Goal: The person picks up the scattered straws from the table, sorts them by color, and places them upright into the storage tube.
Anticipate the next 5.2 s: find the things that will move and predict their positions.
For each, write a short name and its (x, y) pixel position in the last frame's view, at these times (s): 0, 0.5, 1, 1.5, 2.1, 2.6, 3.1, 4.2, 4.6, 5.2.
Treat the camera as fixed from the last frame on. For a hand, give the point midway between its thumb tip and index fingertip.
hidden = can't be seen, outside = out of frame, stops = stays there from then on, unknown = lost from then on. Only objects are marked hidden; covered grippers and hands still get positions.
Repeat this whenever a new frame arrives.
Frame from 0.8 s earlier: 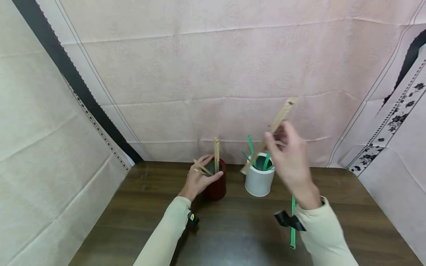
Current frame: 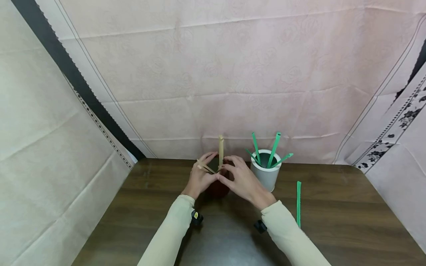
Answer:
green wrapped straw: (298, 211) (298, 211) (298, 211) (298, 211) (298, 211) (298, 211) (298, 211) (326, 165) (289, 162) hidden
left hand: (220, 161) (221, 162) (218, 163) (223, 144) (256, 161) (264, 164) stops
right hand: (218, 172) (267, 164) (265, 161) (266, 162) (279, 160) (283, 162) (305, 187) (318, 149) (283, 146) unknown

